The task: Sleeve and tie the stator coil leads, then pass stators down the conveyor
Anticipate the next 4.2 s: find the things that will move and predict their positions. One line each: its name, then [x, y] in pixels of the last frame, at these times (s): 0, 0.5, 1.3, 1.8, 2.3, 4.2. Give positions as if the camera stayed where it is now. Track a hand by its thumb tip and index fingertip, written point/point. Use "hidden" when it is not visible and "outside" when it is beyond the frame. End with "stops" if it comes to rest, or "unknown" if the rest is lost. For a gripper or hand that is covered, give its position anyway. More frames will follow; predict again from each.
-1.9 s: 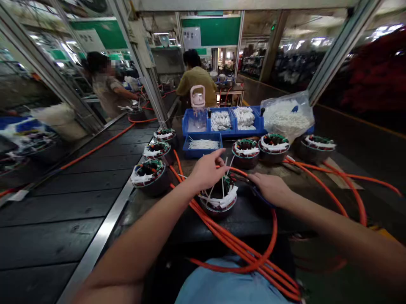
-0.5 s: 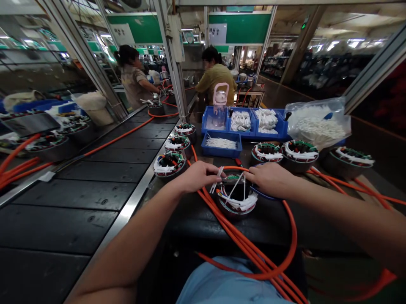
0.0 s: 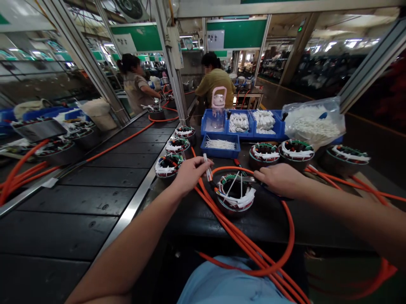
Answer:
stator with white-sleeved leads: [235, 194] [235, 196] [234, 193] [234, 193] [235, 190] [241, 201]
blue-handled cutting pliers: [266, 187] [271, 202] [279, 203] [308, 201] [305, 197] [305, 197]
white tie offcuts: [207, 167] [238, 190] [211, 184] [215, 128] hidden hidden
left hand: [212, 166]/[214, 166] [249, 191]/[249, 193] [218, 181]/[217, 182] [222, 129]/[218, 128] [249, 215]/[249, 192] [251, 198]/[246, 189]
right hand: [264, 178]/[258, 177] [277, 194]/[270, 194] [280, 196]/[274, 194] [313, 201]/[305, 187] [296, 271]/[290, 267] unknown

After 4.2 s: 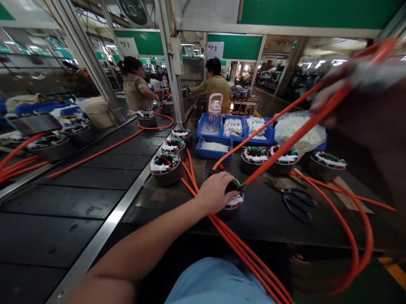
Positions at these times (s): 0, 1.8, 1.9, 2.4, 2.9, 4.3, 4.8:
stator with white-sleeved leads: [230, 198] [204, 186] [208, 187] [204, 172] [213, 173] [212, 178] [212, 178]
red marker pen: [233, 169] [233, 169] [233, 169] [233, 169] [233, 169] [239, 171] [250, 206]
orange stator cable: hidden [235, 224] [239, 221] [220, 222] [225, 210] stops
left hand: [239, 194]/[236, 187] [158, 173]/[182, 184] [166, 173]/[188, 181] [195, 160]/[200, 170] [225, 183]/[226, 172] [204, 202]/[207, 203] [236, 217]/[233, 206]

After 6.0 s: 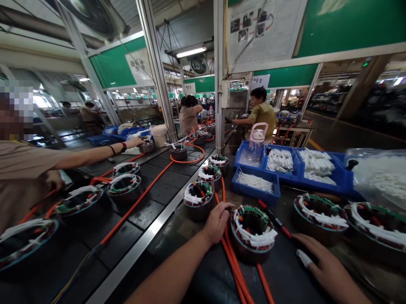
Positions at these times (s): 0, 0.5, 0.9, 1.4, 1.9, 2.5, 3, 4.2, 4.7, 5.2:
right hand: [312, 264]/[292, 238] [312, 264]/[293, 239] [313, 266]/[292, 241] [314, 267]/[291, 243] [314, 269]/[291, 243] stops

